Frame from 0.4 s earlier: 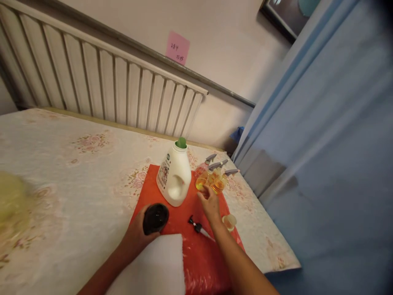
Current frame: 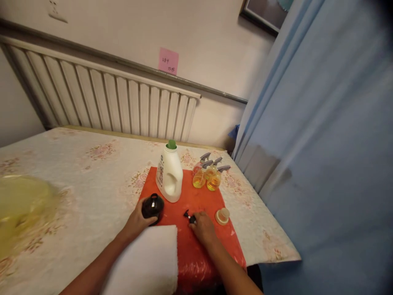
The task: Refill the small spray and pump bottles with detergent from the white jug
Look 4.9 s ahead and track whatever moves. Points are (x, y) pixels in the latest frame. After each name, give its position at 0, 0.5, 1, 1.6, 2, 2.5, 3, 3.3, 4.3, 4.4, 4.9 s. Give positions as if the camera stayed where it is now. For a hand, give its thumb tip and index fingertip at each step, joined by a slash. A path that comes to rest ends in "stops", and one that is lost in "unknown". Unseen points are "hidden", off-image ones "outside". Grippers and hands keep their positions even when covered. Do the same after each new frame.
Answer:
dark green round bottle: (152, 208) (181, 216) (196, 234) (195, 235) (194, 235) (194, 235) (194, 235) (193, 234) (200, 228) (202, 221) (208, 191)
black pump head with white tube: (192, 218) (204, 210) (222, 200) (203, 215) (203, 219) (202, 220) (203, 221) (202, 222) (213, 210) (215, 205) (216, 181)
left hand: (155, 214)/(150, 198) (183, 227)/(176, 203) (197, 249)/(192, 221) (196, 250)/(192, 222) (196, 250)/(191, 221) (195, 249)/(191, 222) (195, 249)/(190, 221) (195, 248)/(190, 221) (160, 234)/(163, 233) stops
right hand: (192, 224)/(192, 219) (204, 216)/(202, 209) (220, 207)/(220, 198) (202, 223)/(201, 214) (200, 229)/(199, 222) (196, 228)/(200, 223) (196, 229)/(199, 217) (196, 230)/(198, 218) (200, 227)/(204, 212) (202, 220)/(207, 207) (204, 189)/(210, 183)

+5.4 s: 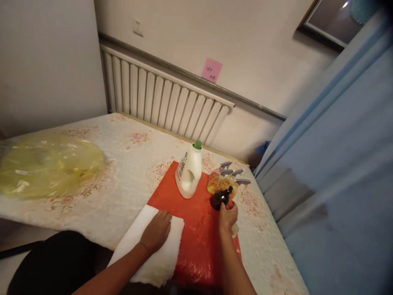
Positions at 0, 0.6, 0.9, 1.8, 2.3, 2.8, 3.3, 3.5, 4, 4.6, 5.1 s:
white detergent jug with green spout: (189, 171) (188, 171) (191, 169) (191, 190) (188, 195) stops
left hand: (169, 221)/(172, 223) (168, 222)/(172, 223) (167, 223)/(171, 223) (168, 222)/(171, 222) (168, 222)/(172, 222) (168, 221)/(171, 222) (169, 220)/(171, 221) (169, 220)/(172, 220) (176, 227)/(178, 226) (176, 251)/(178, 229) (172, 247)/(175, 222)

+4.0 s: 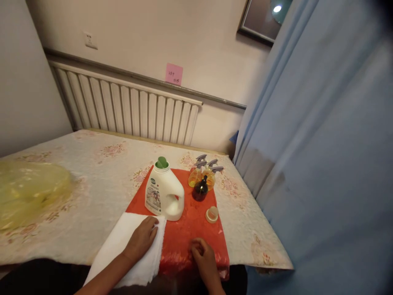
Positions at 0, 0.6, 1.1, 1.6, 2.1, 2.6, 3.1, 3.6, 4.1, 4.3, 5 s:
left hand: (155, 227)/(158, 225) (154, 247)/(155, 227) (147, 243)/(146, 219) (183, 239)/(189, 212) (189, 227)/(195, 204) (185, 227)/(191, 205) (183, 229)/(190, 207) (182, 230)/(189, 208) (181, 231)/(188, 208) (181, 233)/(187, 211) (139, 219)/(142, 216)
right hand: (191, 247)/(191, 243) (173, 245)/(171, 235) (174, 239)/(180, 217) (201, 236)/(211, 214) (210, 234)/(216, 209) (210, 236)/(214, 212) (210, 237)/(214, 213) (209, 237)/(213, 213) (207, 235)/(211, 213) (205, 236)/(207, 212) (192, 199)/(197, 191)

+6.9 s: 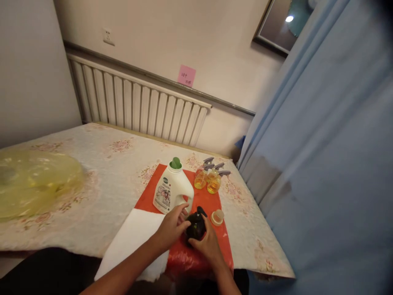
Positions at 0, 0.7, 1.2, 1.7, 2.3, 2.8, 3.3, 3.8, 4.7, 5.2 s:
dark green round bottle: (195, 229) (191, 234) (191, 235) (191, 235) (190, 238) (190, 238) (197, 234) (206, 203) (197, 165) (196, 164)
black pump head with white tube: (200, 213) (193, 220) (198, 216) (198, 208) (183, 197) (154, 196) (148, 196) (146, 196) stops
left hand: (186, 223)/(189, 206) (194, 231)/(192, 220) (196, 225)/(198, 218) (198, 217)/(199, 216) (186, 200)/(185, 195) (156, 196)/(156, 194) (148, 195)/(151, 192) (146, 195)/(149, 194) stops
right hand: (193, 238)/(198, 211) (188, 248)/(194, 218) (188, 248)/(195, 219) (188, 249)/(195, 220) (190, 252)/(199, 220) (188, 251)/(197, 224) (192, 243)/(200, 221) (197, 209)/(206, 189) (195, 171)/(192, 153) (194, 168)/(190, 151)

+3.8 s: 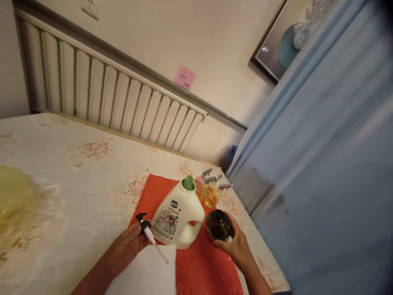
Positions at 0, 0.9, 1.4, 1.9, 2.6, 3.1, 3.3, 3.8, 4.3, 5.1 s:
dark green round bottle: (219, 227) (210, 183) (208, 181) (209, 180) (210, 179) (210, 178) (210, 177) (209, 175) (207, 175) (203, 173)
right hand: (215, 239)/(220, 212) (213, 192)/(209, 170) (211, 188)/(206, 168) (214, 187)/(208, 167) (219, 184)/(209, 166) (218, 184)/(208, 165) (219, 183)/(208, 165) (218, 181)/(206, 164) (216, 179)/(203, 165) (214, 177)/(198, 164)

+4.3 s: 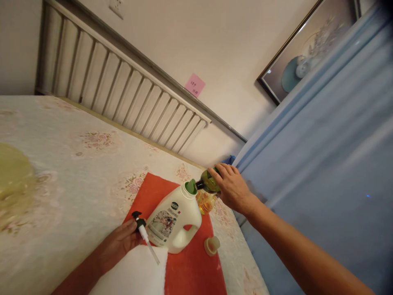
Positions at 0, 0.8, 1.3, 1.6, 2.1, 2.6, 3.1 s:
dark green round bottle: (211, 180) (208, 179) (207, 179) (207, 183) (222, 230) (215, 270) (205, 280)
black pump head with white tube: (141, 223) (141, 224) (141, 223) (139, 224) (147, 214) (190, 223) (204, 246)
left hand: (141, 223)/(144, 221) (140, 223)/(143, 221) (141, 223)/(143, 221) (139, 224)/(140, 222) (149, 216)/(148, 213) (199, 228)/(193, 218) (206, 278)/(207, 261)
right hand: (219, 185)/(208, 170) (218, 183)/(205, 169) (214, 181)/(202, 170) (214, 187)/(205, 172) (212, 238)/(217, 209) (207, 280)/(212, 244) outside/(204, 252)

